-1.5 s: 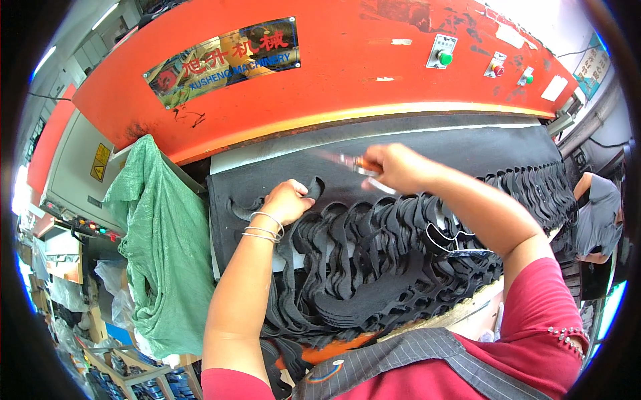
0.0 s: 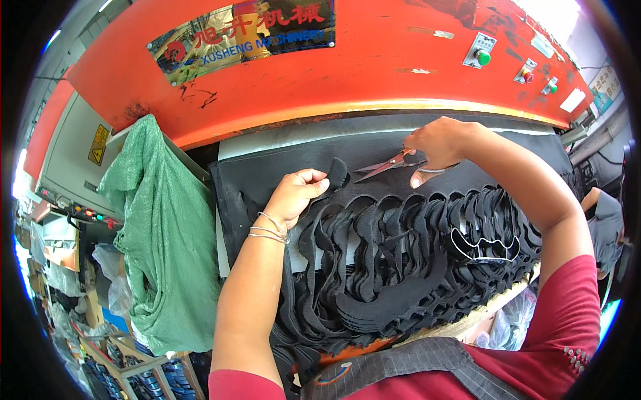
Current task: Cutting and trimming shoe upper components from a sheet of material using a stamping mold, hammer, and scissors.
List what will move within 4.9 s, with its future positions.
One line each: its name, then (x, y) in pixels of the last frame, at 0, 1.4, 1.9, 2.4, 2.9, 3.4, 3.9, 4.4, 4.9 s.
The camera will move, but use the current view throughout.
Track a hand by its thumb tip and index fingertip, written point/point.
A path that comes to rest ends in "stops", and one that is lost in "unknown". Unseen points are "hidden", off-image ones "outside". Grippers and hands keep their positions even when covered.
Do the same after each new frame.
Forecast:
orange-handled scissors: (396, 164) (387, 154) hidden hidden hidden hidden hidden hidden hidden
curved metal cutting die: (485, 249) (485, 249) (485, 249) (476, 249) (436, 193) (280, 184) (276, 174) (289, 173) (287, 166)
left hand: (327, 183)/(330, 179) (197, 181)/(201, 176) (422, 313)/(415, 300) (258, 200)/(251, 183) (241, 185)/(214, 189) (245, 192)/(219, 198) (249, 197)/(230, 176) (247, 196)/(233, 180) (245, 190)/(232, 174)
right hand: (413, 190)/(414, 153) (411, 155)/(395, 127) outside (485, 272)/(488, 232) (455, 222)/(453, 176) (318, 195)/(311, 157) (310, 186)/(296, 144) (337, 176)/(339, 136) (335, 169)/(337, 129)

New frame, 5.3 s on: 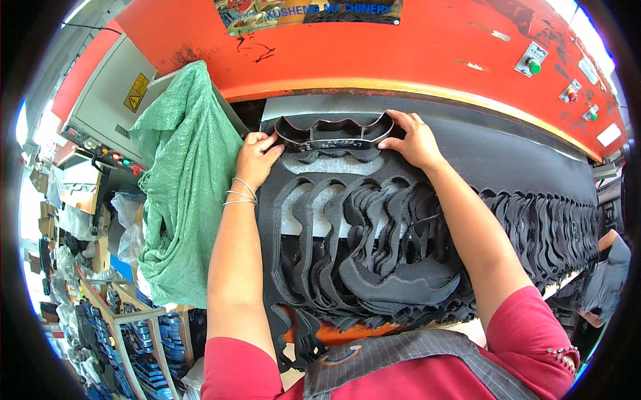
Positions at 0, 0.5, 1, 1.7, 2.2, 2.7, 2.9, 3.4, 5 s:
curved metal cutting die: (335, 134) (334, 129) (357, 112) (357, 112) (357, 112) (357, 112) (357, 112) (339, 148) (330, 151)
large black material sheet: (436, 195) (437, 196) (472, 178) (472, 178) (472, 178) (472, 178) (472, 178) (447, 206) (461, 208)
left hand: (281, 149)/(276, 135) (282, 143)/(276, 131) (424, 210)/(422, 188) (548, 104)/(534, 105) (460, 239)/(450, 240) (449, 275)/(438, 274) (426, 278)/(424, 275) (311, 155)/(310, 154) (305, 175)/(300, 161)
right hand: (381, 147)/(390, 111) (378, 142)/(387, 110) (490, 156)/(501, 119) (594, 108)/(592, 117) (584, 94)/(593, 101) (445, 99)/(447, 91) (393, 134)/(393, 128) (379, 158)/(380, 152) outside

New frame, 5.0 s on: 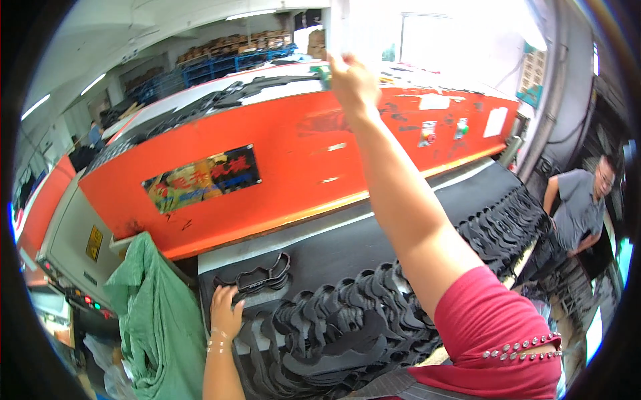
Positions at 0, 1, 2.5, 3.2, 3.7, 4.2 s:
green hammer: (324, 74) (315, 292) (307, 297) (274, 267) (247, 242) (324, 251)
left hand: (249, 300)/(243, 290) (232, 383)/(232, 382) (229, 376)/(233, 376) (243, 341)/(244, 339) (255, 354)/(256, 352) (245, 304)/(242, 303)
right hand: (336, 63)/(351, 61) (360, 309)/(368, 305) (341, 307)/(355, 302) (316, 299)/(335, 299) (282, 280)/(300, 276) (344, 272)/(361, 272)

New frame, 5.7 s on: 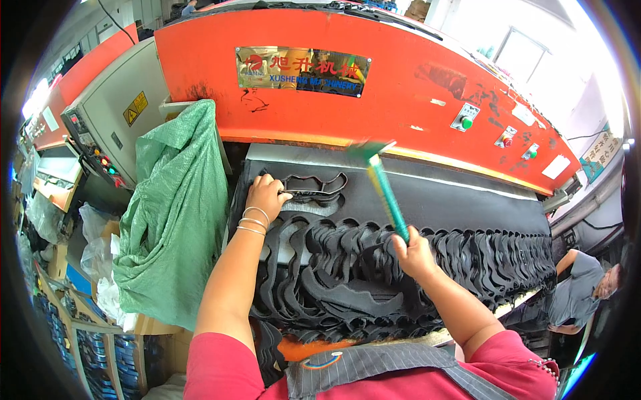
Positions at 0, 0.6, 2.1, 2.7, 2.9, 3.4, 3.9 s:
curved metal cutting die: (306, 186) (306, 186) (306, 186) (306, 186) (306, 186) (415, 151) (357, 269)
green hammer: (385, 192) (379, 188) (387, 168) (450, 44) (450, 44) (450, 44) hidden
black cut shoe upper pieces: hidden hidden hidden hidden hidden (407, 146) (373, 274)
left hand: (289, 197)/(279, 192) (286, 195)/(278, 196) (283, 199)/(276, 195) (270, 202)/(250, 164) (270, 203)/(246, 161) (274, 201)/(257, 167) (377, 292)/(364, 255)
right hand: (390, 237)/(401, 240) (395, 234)/(403, 243) (407, 210)/(405, 228) (456, 43)/(437, 39) (309, 172)/(316, 160) (411, 160)/(403, 147) (360, 320)/(363, 296)

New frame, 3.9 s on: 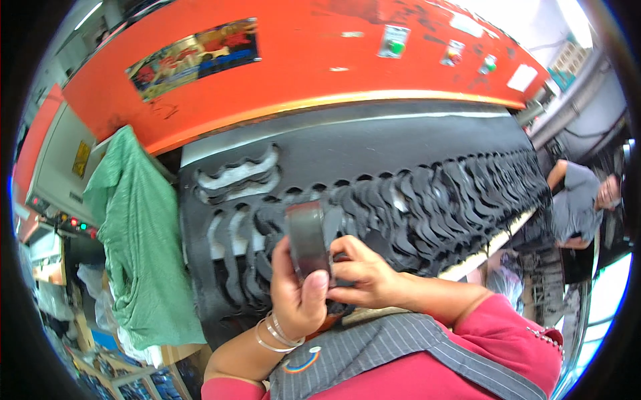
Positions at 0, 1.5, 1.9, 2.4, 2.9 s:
curved metal cutting die: (309, 243) (441, 213) (441, 213) (441, 213) (430, 197)
large black material sheet: (371, 200) (371, 200) (380, 192) (397, 185) (380, 190)
left hand: (323, 271)/(304, 230) (285, 193)/(264, 177) (286, 188)/(261, 179) (287, 177)/(263, 185) (288, 195)/(272, 178)
right hand: (329, 297)/(322, 272) (430, 174)/(423, 145) (372, 132)/(378, 126) (386, 135)/(385, 122) (454, 213)/(450, 186)

